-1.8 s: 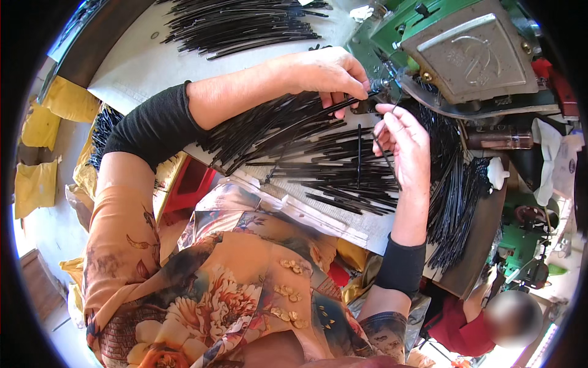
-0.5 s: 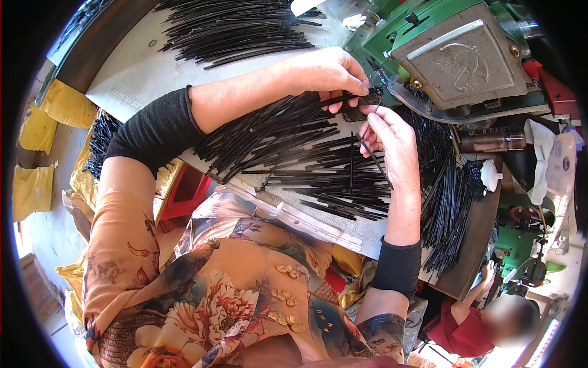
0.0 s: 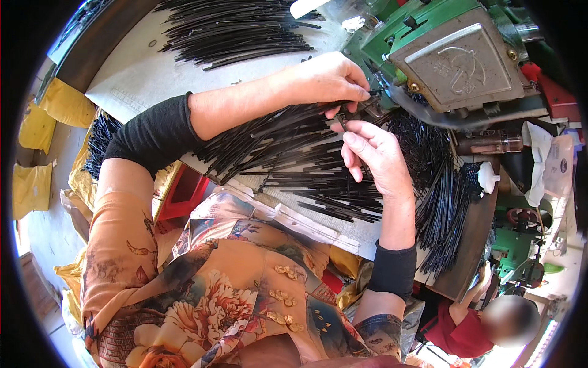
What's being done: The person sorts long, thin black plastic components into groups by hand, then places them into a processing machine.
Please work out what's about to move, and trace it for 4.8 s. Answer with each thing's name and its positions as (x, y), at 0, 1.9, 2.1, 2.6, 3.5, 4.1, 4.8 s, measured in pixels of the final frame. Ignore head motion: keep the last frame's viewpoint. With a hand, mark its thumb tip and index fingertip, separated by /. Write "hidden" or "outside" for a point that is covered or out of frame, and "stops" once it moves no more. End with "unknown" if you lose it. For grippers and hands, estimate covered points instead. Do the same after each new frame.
black folding umbrella rib: (335, 105) (387, 98) (387, 97) (368, 114) (356, 155) (359, 157) (363, 151)
left hand: (368, 98)/(364, 99) (366, 84)/(359, 87) (372, 81)/(364, 85) (363, 91)/(342, 95) (355, 98)/(358, 93) (360, 95)/(365, 93) (374, 95)/(380, 91)
right hand: (349, 135)/(338, 130) (408, 116)/(403, 111) (414, 118)/(409, 112) (374, 133)/(375, 124) (357, 143)/(351, 128) (359, 146)/(354, 130) (367, 136)/(362, 122)

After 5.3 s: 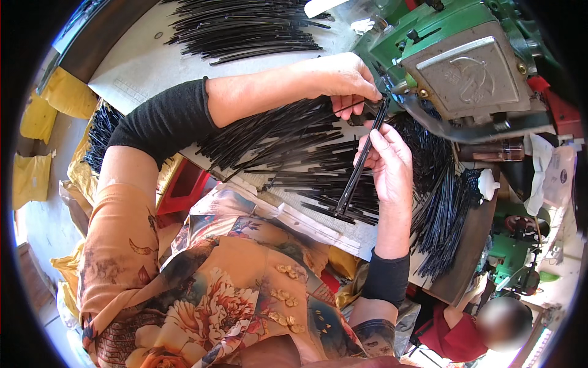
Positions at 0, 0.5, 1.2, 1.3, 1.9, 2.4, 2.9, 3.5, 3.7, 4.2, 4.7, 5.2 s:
black folding umbrella rib: (364, 155) (362, 155) (366, 153) (366, 152) (360, 150) (399, 168) (451, 214) hidden hidden hidden hidden hidden
thin black rod: hidden hidden hidden hidden hidden (352, 156) (358, 173) (289, 173) stops
long black rib: hidden hidden hidden hidden hidden hidden hidden hidden (359, 125) (339, 112) (337, 107) (343, 101)
short black rib with wire: hidden hidden hidden hidden hidden hidden hidden hidden hidden hidden (411, 154) (389, 145)
left hand: (380, 98)/(372, 103) (383, 103)/(377, 107) (385, 102)/(379, 107) (387, 101)/(378, 108) (385, 99)/(376, 108) (381, 122)/(370, 123) (349, 158)/(353, 155) (350, 137)/(350, 131) (351, 128)/(358, 122) (356, 112)/(357, 111) (363, 106)/(361, 110) (368, 98)/(362, 107)
right hand: (376, 134)/(368, 125) (378, 127)/(372, 122) (379, 123)/(374, 118) (380, 121)/(374, 117) (378, 116)/(371, 113) (406, 140)/(393, 132) (461, 183)/(468, 176) (410, 166)/(411, 161) (407, 163)/(408, 158) (405, 153)/(407, 149) (410, 150)/(414, 146) (397, 151)/(391, 143)

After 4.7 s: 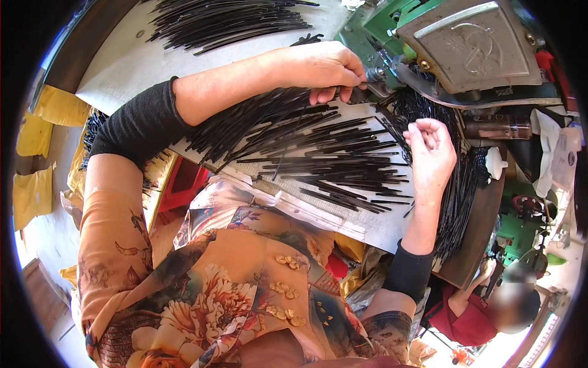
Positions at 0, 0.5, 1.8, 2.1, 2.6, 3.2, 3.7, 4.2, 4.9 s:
long black rib: (331, 86) (336, 79) (342, 69) (333, 69) (350, 108) (256, 7) hidden hidden hidden
short black rib with wire: (413, 132) (389, 123) hidden (372, 87) (392, 109) (388, 125) (392, 131) (368, 141) (375, 145)
black folding umbrella rib: hidden hidden hidden hidden hidden hidden (276, 10) (329, 64) (342, 70)
left hand: (358, 83)/(357, 88) (363, 75)/(358, 85) (369, 67)/(367, 77) (368, 67)/(367, 78) (378, 97)/(370, 106) outside (310, 13)/(309, 11) (347, 72)/(345, 57) (363, 81)/(361, 68)
right hand: (412, 128)/(416, 124) (398, 130)/(391, 121) unknown

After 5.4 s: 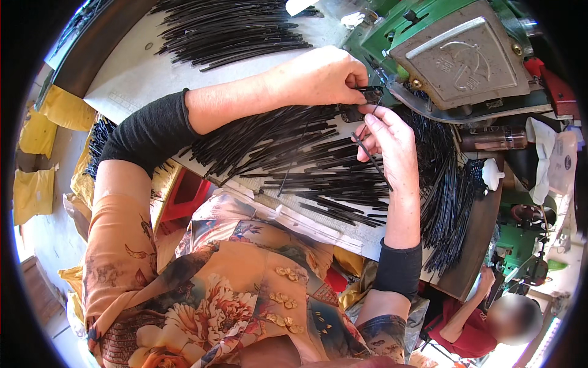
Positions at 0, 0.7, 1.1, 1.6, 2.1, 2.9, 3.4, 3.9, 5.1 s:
short black rib with wire: (372, 160) (348, 132) (369, 123) hidden hidden hidden hidden hidden hidden
black folding umbrella rib: (340, 90) (343, 112) (355, 107) (380, 109) (390, 94) (393, 93) (388, 98) (390, 96) hidden
left hand: (364, 99)/(359, 85) (371, 112)/(362, 111) (359, 118)/(358, 113) (365, 110)/(358, 104) (371, 83)/(365, 88) stops
right hand: (371, 118)/(362, 111) (353, 132)/(345, 133) (381, 122)/(371, 113) (403, 115)/(391, 106) (416, 114)/(409, 106) (421, 115)/(413, 109) (414, 118)/(408, 104) (415, 118)/(409, 105) unknown

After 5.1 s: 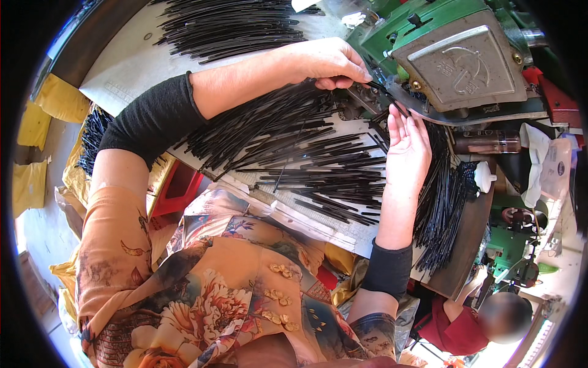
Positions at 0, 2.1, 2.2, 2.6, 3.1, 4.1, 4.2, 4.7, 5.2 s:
black folding umbrella rib: hidden (383, 117) (383, 116) (369, 121) (373, 144) (355, 156) stops

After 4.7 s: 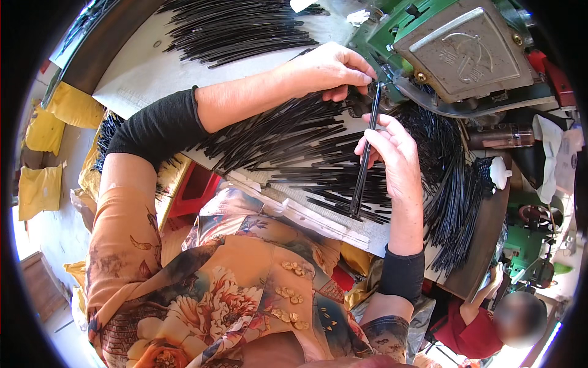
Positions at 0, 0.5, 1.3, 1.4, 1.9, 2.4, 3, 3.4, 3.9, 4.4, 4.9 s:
black folding umbrella rib: (367, 152) (367, 152) (365, 149) (368, 148) (364, 147) (365, 144) (372, 153) (409, 184) (443, 200) hidden hidden
left hand: (370, 82)/(374, 79) (375, 88)/(378, 87) (380, 85)/(371, 91) (381, 83)/(370, 90) (384, 89)/(378, 96) (386, 87)/(379, 96) (392, 91)/(375, 101) (374, 122)/(355, 121) (350, 138)/(345, 129) (358, 132)/(352, 125) (355, 119)/(352, 117)
right hand: (371, 131)/(365, 119) (372, 130)/(365, 118) (376, 123)/(370, 116) (377, 122)/(371, 115) (377, 114)/(374, 111) (379, 109)/(376, 104) (388, 107)/(370, 110) (408, 154)/(396, 144) (447, 174)/(451, 165) (418, 146)/(419, 143) (429, 137)/(428, 132)

